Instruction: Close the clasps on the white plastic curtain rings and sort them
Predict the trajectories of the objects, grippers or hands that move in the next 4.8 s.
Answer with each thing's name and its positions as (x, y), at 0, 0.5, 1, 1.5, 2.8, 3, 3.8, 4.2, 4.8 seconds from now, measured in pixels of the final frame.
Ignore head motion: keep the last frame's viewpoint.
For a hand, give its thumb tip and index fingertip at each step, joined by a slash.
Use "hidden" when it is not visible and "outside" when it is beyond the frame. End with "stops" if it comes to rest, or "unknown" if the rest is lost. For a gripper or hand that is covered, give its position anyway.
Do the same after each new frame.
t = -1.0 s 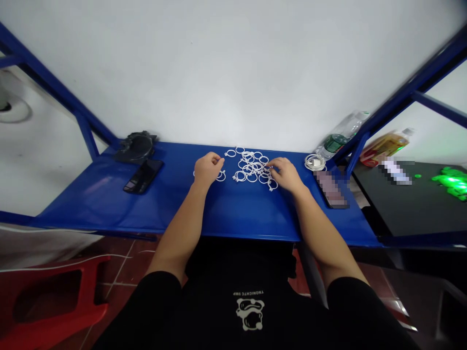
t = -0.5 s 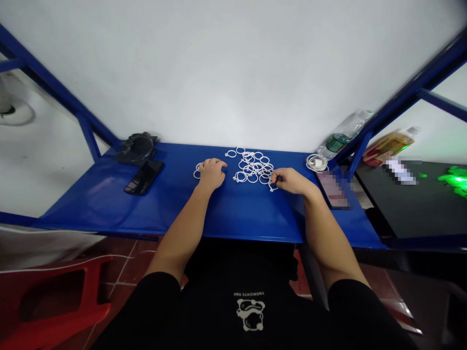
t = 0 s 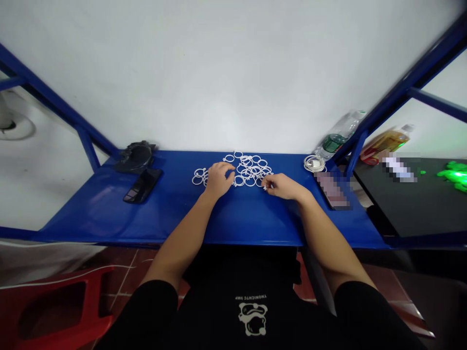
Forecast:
white plastic curtain ring: (267, 185) (253, 183) (253, 188) (218, 169) (216, 174) stops
white plastic curtain ring: hidden hidden hidden (262, 182) (250, 183) (250, 183) (248, 182) (250, 183) (240, 181)
left hand: (232, 172)/(235, 170) (252, 183)/(252, 182) (251, 183)/(251, 186) (220, 168)/(221, 169) (249, 180)/(250, 183) (250, 181)/(252, 182) (248, 179)/(248, 174) (249, 180)/(250, 179) (242, 183)/(243, 182)
right hand: (268, 191)/(262, 188) (251, 183)/(251, 181) (250, 185)/(254, 184) (268, 178)/(264, 175) (251, 183)/(251, 184) (251, 184)/(249, 182) (251, 181)/(249, 182) (252, 180)/(249, 180) (254, 184)/(250, 180)

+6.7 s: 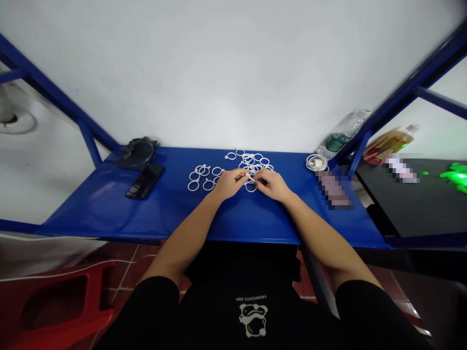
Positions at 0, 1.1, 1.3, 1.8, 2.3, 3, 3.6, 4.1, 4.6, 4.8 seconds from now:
white plastic curtain ring: (248, 176) (238, 168) (235, 164) (233, 167) (231, 171) stops
white plastic curtain ring: (251, 186) (251, 186) (251, 186) (253, 186) (251, 180) (251, 183) (231, 165) (219, 168) stops
left hand: (248, 176)/(251, 171) (235, 170)/(236, 172) (230, 167)/(233, 166) (243, 175)/(245, 174) (248, 183)/(251, 183) (249, 181)/(251, 183) (228, 165)/(230, 162) (245, 174)/(245, 173) (260, 164)/(260, 160) (262, 173)/(263, 165)
right hand: (256, 181)/(252, 181) (252, 183)/(249, 182) (252, 186)/(249, 184) (251, 192)/(248, 184) (255, 184)/(249, 180) (251, 182)/(252, 183) (264, 169)/(264, 169) (277, 172)/(269, 166) (269, 169)/(268, 167) (265, 170)/(261, 167)

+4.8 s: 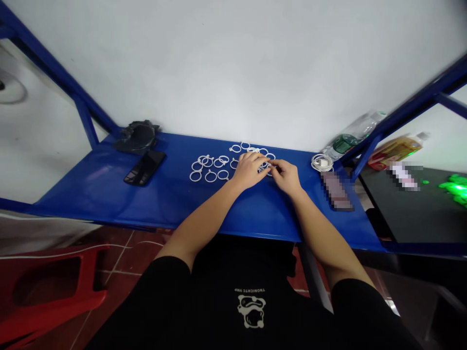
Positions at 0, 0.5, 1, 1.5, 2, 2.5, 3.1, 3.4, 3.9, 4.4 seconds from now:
white plastic curtain ring: (269, 166) (269, 168) (268, 167) (222, 159) (220, 160) (217, 162) (217, 162) (217, 162) hidden hidden
white plastic curtain ring: hidden hidden hidden (270, 171) (270, 173) (267, 167) (265, 172) (264, 170) (235, 151) (232, 157)
left hand: (267, 168)/(269, 161) (269, 169)/(270, 166) (267, 169)/(272, 160) (225, 161)/(225, 163) (244, 157)/(244, 155) (265, 169)/(266, 169) (267, 167)/(265, 171) (265, 166)/(265, 167) (237, 150)/(238, 151) (235, 157)/(240, 157)
right hand: (270, 166)/(266, 163) (270, 166)/(267, 165) (269, 166)/(266, 166) (275, 172)/(274, 164) (278, 174)/(276, 174) (268, 167)/(265, 167) (268, 166)/(267, 169) (267, 164)/(267, 164) (265, 172)/(260, 169) (266, 173)/(261, 167)

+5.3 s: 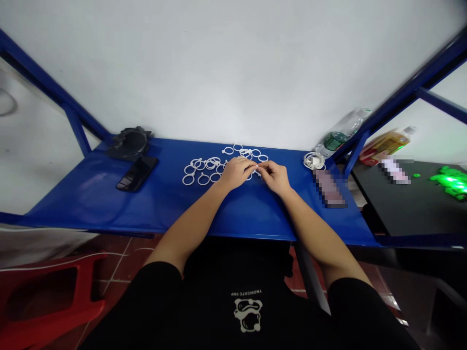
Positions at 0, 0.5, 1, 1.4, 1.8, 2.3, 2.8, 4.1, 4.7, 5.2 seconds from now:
white plastic curtain ring: (257, 169) (256, 170) (227, 156) hidden hidden hidden hidden hidden hidden hidden
white plastic curtain ring: (247, 175) (247, 175) (247, 175) (249, 176) (253, 170) (256, 166) (254, 170) (234, 157) hidden hidden
left hand: (256, 166)/(256, 168) (256, 166)/(256, 169) (230, 155)/(229, 158) (247, 168)/(249, 167) (254, 172)/(256, 170) (254, 168)/(256, 170) (255, 170)/(256, 165) (235, 157)/(236, 160) (239, 159)/(237, 159) (255, 169)/(255, 170)
right hand: (257, 168)/(256, 168) (257, 168)/(257, 170) (253, 181)/(244, 173) (254, 178)/(248, 171) (255, 172)/(252, 172) (258, 165)/(256, 164) (257, 169)/(251, 168) (260, 170)/(257, 165) (258, 175)/(251, 173) (255, 170)/(253, 170)

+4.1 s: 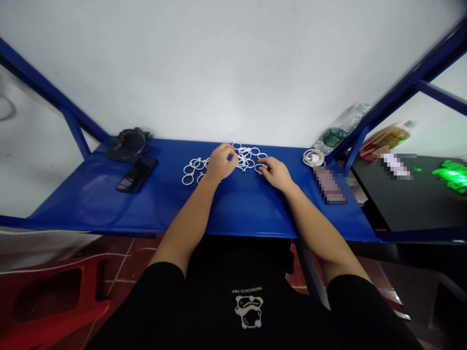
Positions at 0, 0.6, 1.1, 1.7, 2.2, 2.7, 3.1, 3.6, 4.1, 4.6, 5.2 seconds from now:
white plastic curtain ring: (260, 168) (258, 172) (256, 171) (254, 168) (230, 158) hidden hidden hidden hidden hidden hidden
white plastic curtain ring: hidden (266, 163) hidden hidden (266, 163) (262, 169) (258, 165) (258, 171) (246, 162) hidden hidden
white plastic curtain ring: (262, 156) (262, 156) (262, 156) (262, 156) (262, 156) (262, 156) hidden hidden hidden (262, 164) (255, 167)
left hand: (234, 156)/(236, 159) (239, 158)/(237, 157) (254, 168)/(255, 168) (253, 166)/(256, 166) (232, 159)/(232, 158) (227, 159)/(228, 160) (250, 165)/(251, 163) (253, 167)/(252, 172) (247, 162)/(248, 163) (224, 158)/(226, 159) (252, 171)/(254, 169)
right hand: (260, 168)/(256, 163) (258, 174)/(251, 171) (255, 168)/(252, 168) (255, 165)/(253, 167) (272, 164)/(266, 159) (264, 170)/(257, 166) (258, 164)/(255, 162) (255, 167)/(255, 167) (259, 166)/(257, 159) (263, 171)/(259, 167) (256, 167)/(256, 169)

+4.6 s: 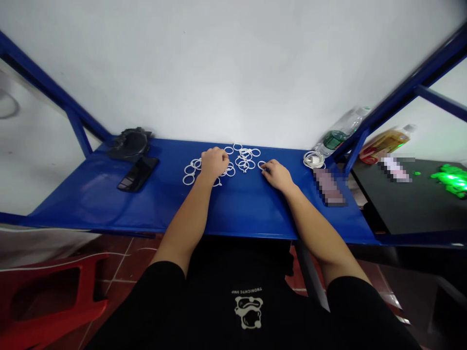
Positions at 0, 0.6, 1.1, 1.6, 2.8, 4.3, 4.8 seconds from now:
white plastic curtain ring: (262, 165) (255, 168) (255, 174) (256, 174) (236, 162) hidden hidden
left hand: (224, 159)/(227, 160) (253, 172)/(254, 170) (255, 168)/(254, 171) (256, 169)/(253, 173) (239, 160)/(239, 160) (255, 167)/(255, 169) (255, 169)/(254, 171)
right hand: (264, 172)/(260, 168) (256, 169)/(256, 170) (256, 167)/(254, 167) (255, 168)/(255, 170) (259, 173)/(253, 163) (257, 167)/(253, 167) (257, 168)/(252, 167)

